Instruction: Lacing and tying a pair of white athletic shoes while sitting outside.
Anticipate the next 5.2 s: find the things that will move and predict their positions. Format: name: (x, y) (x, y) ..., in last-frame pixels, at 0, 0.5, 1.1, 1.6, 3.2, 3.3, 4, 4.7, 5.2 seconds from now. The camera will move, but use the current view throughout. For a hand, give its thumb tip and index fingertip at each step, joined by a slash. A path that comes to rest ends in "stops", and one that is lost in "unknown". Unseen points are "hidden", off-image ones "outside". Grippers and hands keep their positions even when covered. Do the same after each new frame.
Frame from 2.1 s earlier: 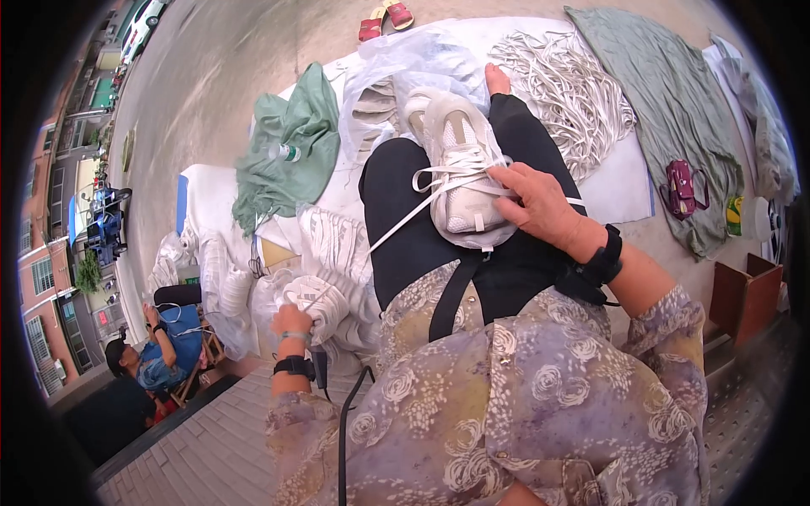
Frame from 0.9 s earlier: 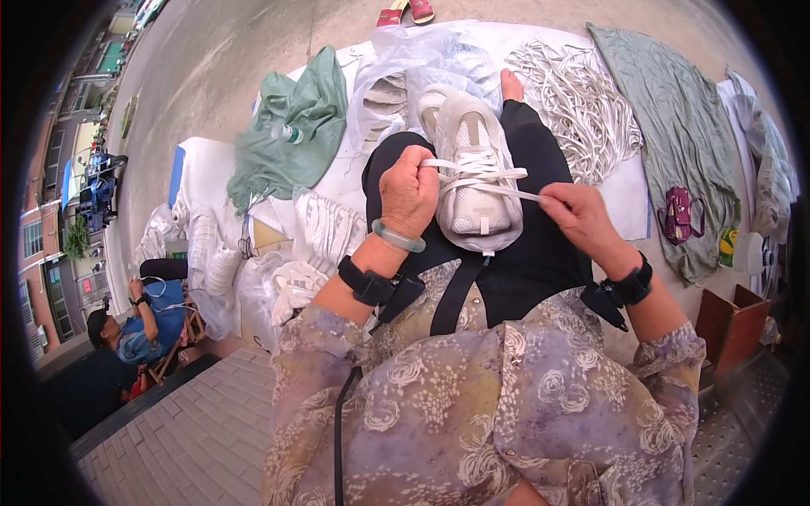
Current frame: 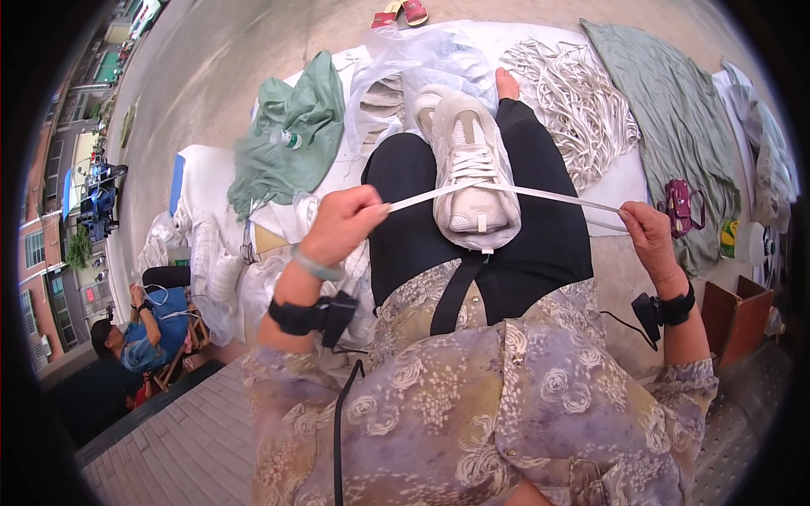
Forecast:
left hand: (384, 210)/(374, 223) (314, 245)/(318, 236) (340, 244)/(331, 258) (480, 204)/(485, 176) (311, 150)/(312, 151) (318, 146)/(319, 147) (457, 190)/(451, 194) (464, 187)/(461, 187) (469, 186)/(470, 184)
right hand: (625, 213)/(626, 210) (689, 224)/(689, 219) (613, 231)/(613, 242) (521, 214)/(523, 209) (441, 276)/(438, 262) (436, 280)/(429, 265) (495, 198)/(487, 182) (491, 200)/(487, 179) (494, 188)/(492, 178)

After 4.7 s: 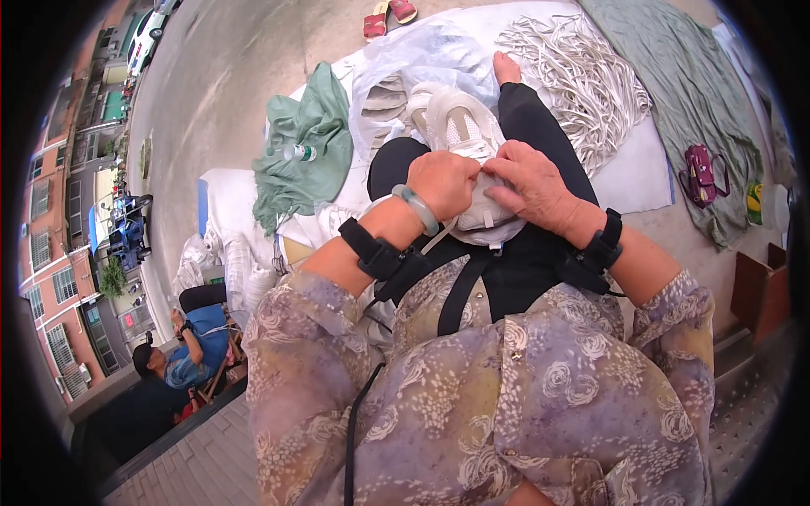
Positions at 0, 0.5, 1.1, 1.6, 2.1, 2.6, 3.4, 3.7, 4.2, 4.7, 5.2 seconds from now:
flat white shoelace: (475, 154) (478, 152) (486, 155) (473, 160) (486, 163) (479, 162) (496, 170) (493, 168) (487, 164) (483, 160) (492, 161)
left hand: (468, 183)/(466, 183) (473, 181)/(474, 180) (465, 179)/(463, 163) (438, 188)/(436, 175) (443, 202)/(451, 170) (492, 233)/(522, 200) (454, 161)/(482, 134) (460, 157)/(533, 123) (503, 151)/(525, 115) (449, 185)/(454, 173) (474, 188)/(476, 182)
right hand: (497, 193)/(489, 172) (498, 180)/(494, 170) (504, 169)/(502, 168) (493, 182)/(493, 174) (592, 159)/(584, 149) (539, 177)/(528, 162) (566, 172)/(542, 145) (491, 182)/(454, 162) (496, 180)/(465, 157) unknown

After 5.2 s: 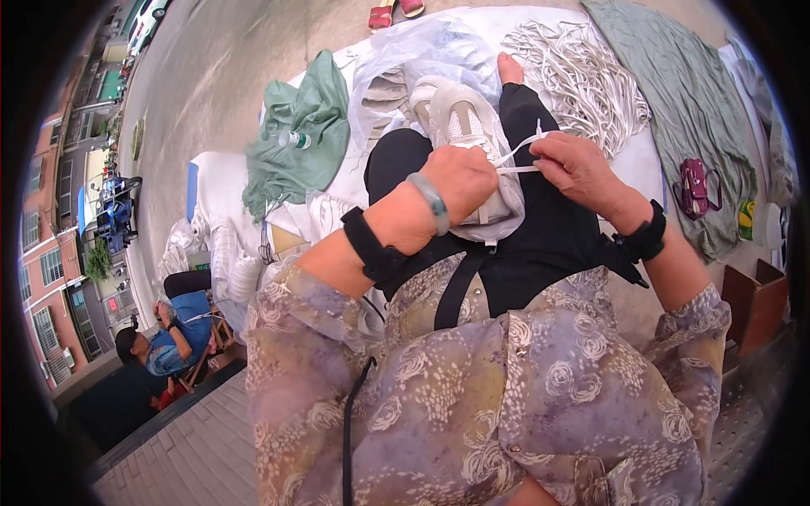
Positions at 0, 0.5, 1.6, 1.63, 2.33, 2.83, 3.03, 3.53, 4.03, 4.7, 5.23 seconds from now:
flat white shoelace: (491, 158) (491, 159) (475, 159) (475, 158) (479, 158) (482, 159) (479, 158) (479, 157) (478, 161) (469, 160) (478, 156)
left hand: (474, 183)/(476, 177) (466, 185)/(463, 182) (437, 144)/(447, 135) (432, 141)/(444, 131) (455, 174)/(444, 177) (471, 189)/(462, 186) (461, 187)/(455, 185) (468, 171)/(454, 175) (462, 168)/(450, 170) (453, 177)/(441, 184) (471, 191)/(463, 174)
right hand: (545, 163)/(539, 153) (536, 169)/(530, 160) (534, 174)/(527, 166) (535, 174)/(527, 166) (531, 175)/(521, 160) (536, 171)/(530, 164) (537, 166)/(531, 162) (517, 163)/(526, 165) (566, 175)/(577, 182) (501, 174)/(490, 163) (512, 179)/(508, 176)

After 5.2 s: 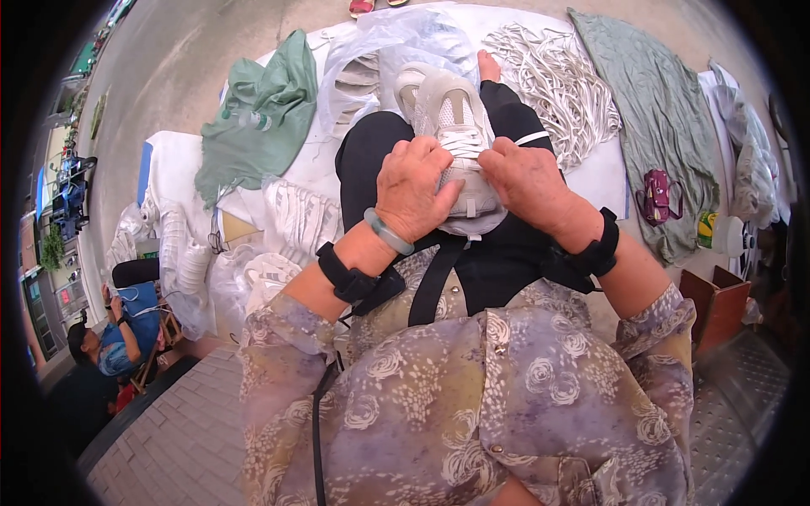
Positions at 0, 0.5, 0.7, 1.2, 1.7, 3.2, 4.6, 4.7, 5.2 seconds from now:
left hand: (453, 183)/(447, 165) (447, 178)/(459, 165) (447, 172)/(461, 164) (441, 173)/(456, 167) (442, 168)/(456, 162) (453, 174)/(454, 164) (400, 177)/(406, 150) (428, 172)/(435, 147) (447, 104)/(452, 108)
right hand: (495, 174)/(492, 171) (494, 173)/(496, 170) (504, 172)/(505, 171) (490, 170)/(492, 165) (491, 168)/(491, 164) (478, 169)/(472, 169) (565, 96)/(553, 97) (560, 94)/(545, 94) (499, 158)/(504, 150)

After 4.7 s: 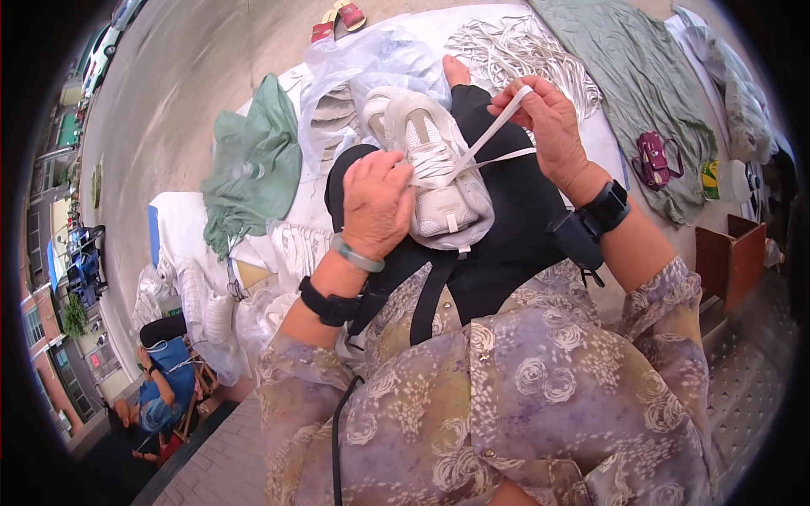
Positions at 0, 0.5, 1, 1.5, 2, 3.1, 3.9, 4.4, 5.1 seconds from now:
flat white shoelace: (438, 167) (434, 154) (422, 165) (432, 166) (434, 170) (440, 161) (439, 173) (434, 169) (445, 162)
left hand: (409, 193)/(409, 168) (403, 129)/(410, 130) (392, 141)/(407, 145) (405, 171)/(397, 160) (368, 183)/(363, 187) (231, 262)/(232, 270) (184, 278)/(191, 285) (355, 243)/(358, 271) (390, 187)/(401, 192)
right hand: (517, 86)/(504, 90) (473, 164)/(477, 156) (447, 169)/(436, 156) (488, 137)/(472, 140) (506, 133)/(499, 131) (517, 164)/(517, 166) (687, 123)/(685, 116) (516, 175)/(517, 183) (494, 150)/(494, 156)

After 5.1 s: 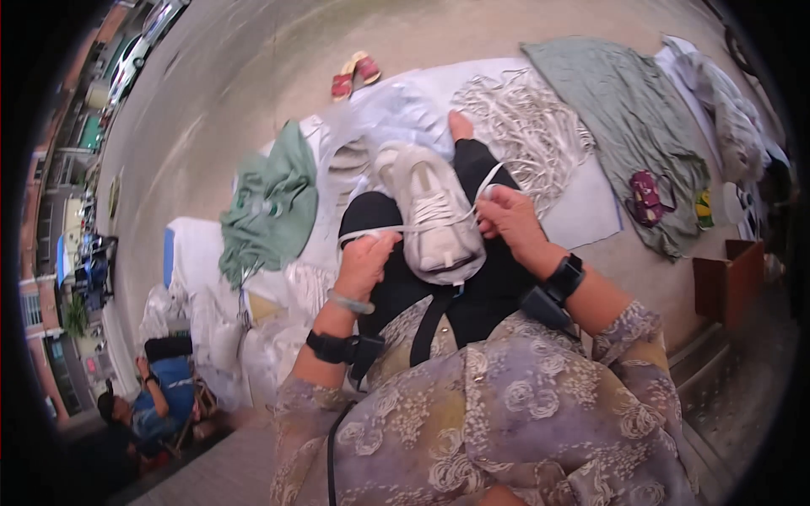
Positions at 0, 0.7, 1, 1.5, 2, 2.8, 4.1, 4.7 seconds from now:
white athletic shoe: (437, 215) (437, 215) (437, 215) (437, 215) (430, 220) (424, 220) (426, 224) (420, 223)
flat white shoelace: (435, 214) (427, 220) (429, 219) (432, 218) (432, 214) (419, 213) (442, 215) (427, 220)
left hand: (388, 236)/(398, 240) (396, 244)/(398, 244) (397, 242)/(399, 241) (402, 234)/(405, 235) (426, 229)/(415, 233) (406, 238)/(411, 229) (416, 254)/(411, 232) (397, 226)/(410, 226)
right hand: (477, 201)/(478, 207) (459, 216)/(458, 212) (462, 217)/(461, 214) (459, 221)/(472, 213) (446, 235)/(453, 233) (427, 238)/(429, 233) (602, 261)/(603, 259) (482, 245)/(479, 238)

